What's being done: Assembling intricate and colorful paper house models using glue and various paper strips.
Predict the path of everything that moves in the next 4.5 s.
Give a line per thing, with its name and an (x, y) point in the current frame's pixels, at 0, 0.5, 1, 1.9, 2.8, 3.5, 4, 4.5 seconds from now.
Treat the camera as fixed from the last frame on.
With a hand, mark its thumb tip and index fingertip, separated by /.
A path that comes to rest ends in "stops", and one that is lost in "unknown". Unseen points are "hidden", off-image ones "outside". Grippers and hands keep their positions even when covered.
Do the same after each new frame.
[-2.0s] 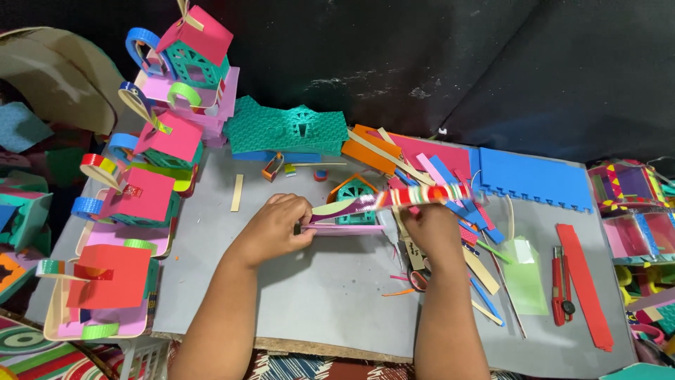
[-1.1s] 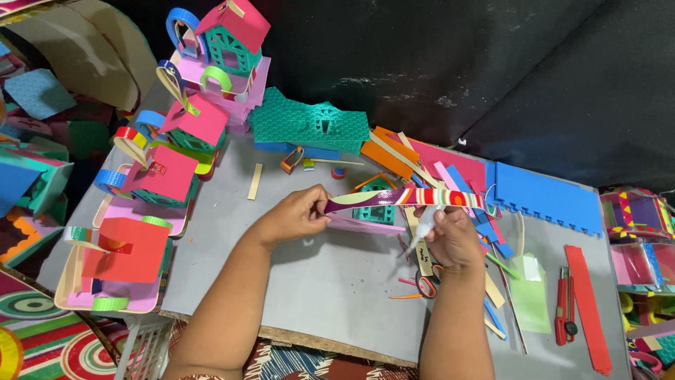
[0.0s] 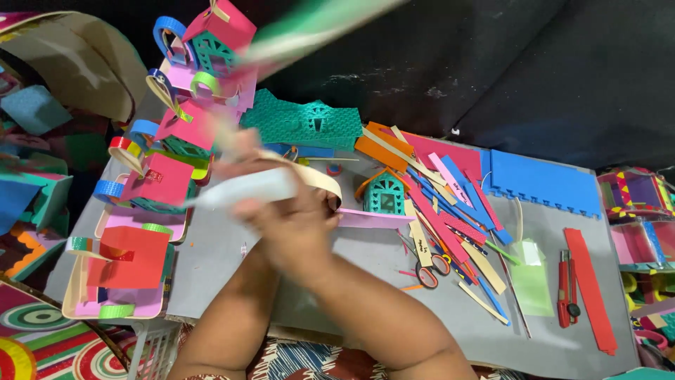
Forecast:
long patterned strip with cream back: (221, 121) (204, 187) (219, 203) (222, 209) stops
white glue bottle: (253, 188) (360, 192) (434, 214) (406, 216) (414, 216) (420, 216) (405, 218) (410, 217)
left hand: (340, 218)/(334, 211) (342, 218)/(333, 217) (349, 220)/(340, 215) (347, 224)/(342, 219) stops
right hand: (241, 202)/(245, 169) (377, 192)/(356, 177) (434, 207)/(442, 206) (402, 209)/(406, 203) (408, 210)/(412, 205) (412, 209)/(417, 203) (399, 213)/(403, 207) (404, 211)/(410, 206)

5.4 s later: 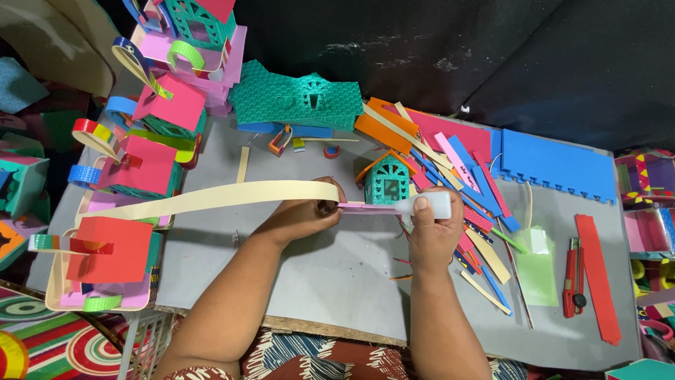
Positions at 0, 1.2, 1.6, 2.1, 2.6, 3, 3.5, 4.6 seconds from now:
teal house model with orange roof and pink base: (387, 182) (387, 182) (387, 182) (386, 183) (367, 181) (367, 181) (364, 179) (361, 177)
long patterned strip with cream back: (211, 196) (211, 196) (213, 196) (210, 197) (188, 187) (186, 186) (183, 184) (430, 189)
white glue bottle: (428, 206) (441, 204) (435, 206) (463, 199) (421, 174) (401, 176) (399, 174) hidden
left hand: (341, 217)/(334, 212) (342, 216)/(335, 212) (341, 216)/(335, 211) (338, 215)/(335, 208) (314, 206)/(313, 195) (316, 207)/(310, 198) (316, 206)/(309, 200) (319, 203)/(316, 194)
right hand: (421, 200)/(430, 193) (433, 196)/(443, 190) (429, 198)/(439, 192) (472, 196)/(466, 188) (410, 185)/(429, 171) (388, 185)/(399, 170) (401, 188)/(415, 160) (369, 185)/(378, 173)

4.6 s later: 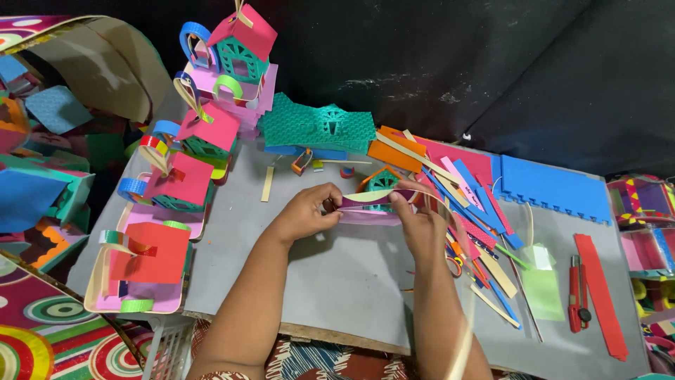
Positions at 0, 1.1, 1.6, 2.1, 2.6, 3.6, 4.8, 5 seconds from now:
long patterned strip with cream back: (443, 201) (473, 198) (467, 198) (466, 196) (466, 197) (465, 195) stops
left hand: (341, 213)/(339, 206) (345, 215)/(347, 209) (345, 213)/(347, 209) (345, 212)/(345, 207) (346, 212)/(345, 205) (357, 214)/(362, 200) (372, 209)/(370, 205) (374, 209)/(376, 204)
right hand: (388, 196)/(396, 186) (411, 197)/(423, 189) (408, 198)/(422, 189) stops

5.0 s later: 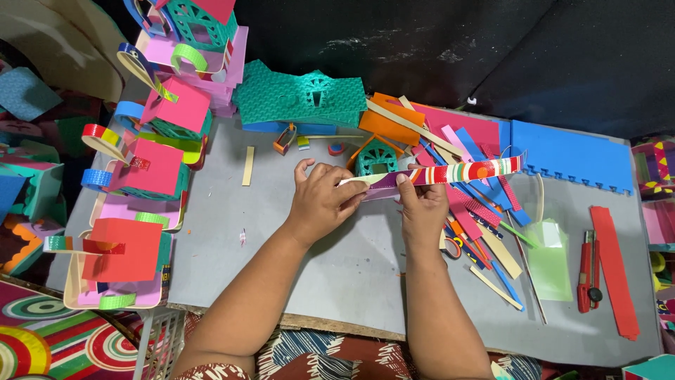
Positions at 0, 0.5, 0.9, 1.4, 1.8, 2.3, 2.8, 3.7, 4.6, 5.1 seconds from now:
teal house model with orange roof and pink base: (376, 165) (375, 164) (375, 163) (375, 163) (375, 163) (356, 169) (348, 164) (351, 158) (352, 165) (352, 164)
long patterned strip with cream back: (462, 172) (462, 171) (462, 171) (461, 173) (460, 172) (447, 176) (422, 136) (182, 219) (245, 257) (248, 255)
scissors with black and red handles: (450, 245) (450, 245) (450, 245) (450, 245) (450, 245) (450, 245) (450, 245) (450, 245) (434, 252) (434, 264)
left hand: (361, 194)/(363, 190) (359, 196)/(365, 189) (335, 203)/(336, 187) (351, 204)/(352, 189) (361, 202)/(371, 190) (344, 208)/(351, 205) (335, 207)/(335, 207) (338, 198)/(337, 160) (340, 204)/(340, 187) (340, 204)/(341, 186)
right hand: (397, 176)/(409, 168) (390, 180)/(407, 167) (390, 181)/(407, 168) (388, 182)/(404, 169) (391, 182)/(405, 167) (438, 180)/(416, 168) (361, 188)/(368, 186) (289, 226)/(287, 212) (433, 263)/(445, 236) (445, 276)/(442, 252)

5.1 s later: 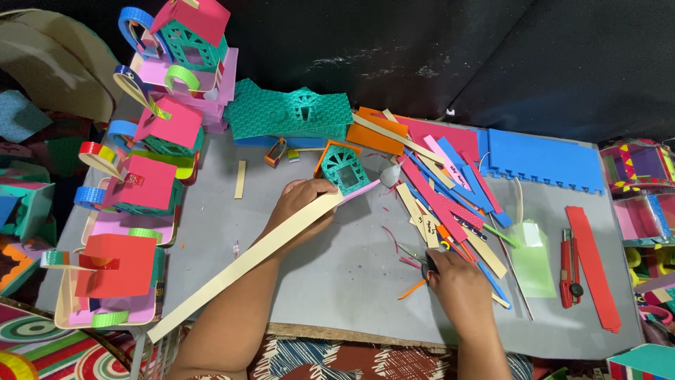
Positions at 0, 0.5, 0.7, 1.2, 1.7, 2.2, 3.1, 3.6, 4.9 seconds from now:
long patterned strip with cream back: (245, 262) (246, 261) (246, 262) (255, 257) (263, 274) (248, 286) (246, 282) (247, 281) (444, 295)
scissors with black and red handles: (425, 265) (399, 263) (367, 237) (352, 220) (357, 219) (356, 216) (366, 215) (422, 245) (424, 252)
left hand: (332, 209)/(333, 192) (332, 207)/(334, 190) (332, 207)/(335, 186) (338, 207)/(328, 192) (338, 206)/(329, 191) (338, 206)/(329, 194) (338, 206)/(328, 193) (334, 213)/(334, 197) (312, 205)/(324, 203)
right hand: (435, 277)/(431, 254) (403, 272)/(405, 241) (369, 248)/(375, 221) (354, 230)/(362, 207) (357, 230)/(361, 207) (356, 227)/(360, 205) (370, 226)/(371, 202) (421, 258)/(426, 247) (445, 260)/(449, 241)

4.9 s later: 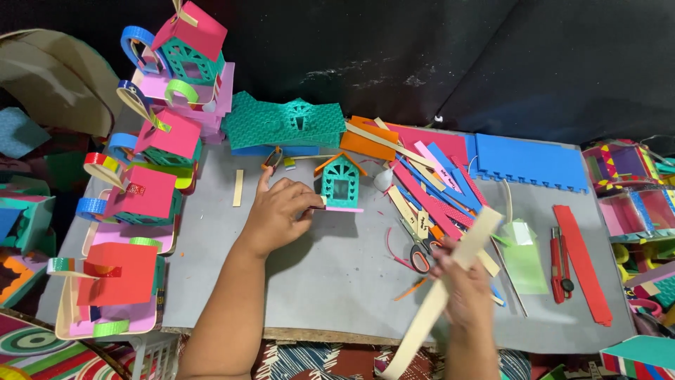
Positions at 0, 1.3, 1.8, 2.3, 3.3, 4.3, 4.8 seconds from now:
teal house model with orange roof and pink base: (340, 184) (313, 189) (313, 187) stops
long patterned strip with cream back: (440, 294) (411, 237) (450, 210) (424, 193) (371, 199) (419, 203) (417, 203)
left hand: (309, 211)/(320, 209) (293, 218)/(300, 198) (307, 217)/(308, 196) (310, 213)/(309, 195) (322, 207)/(320, 212) (301, 217)/(300, 193) (295, 215)/(294, 194)
right hand: (439, 259)/(442, 242) (432, 210)/(426, 180) (369, 211)/(354, 190) (341, 208)/(342, 191) (374, 210)/(365, 191) (333, 209)/(332, 210) (334, 208)/(331, 208)

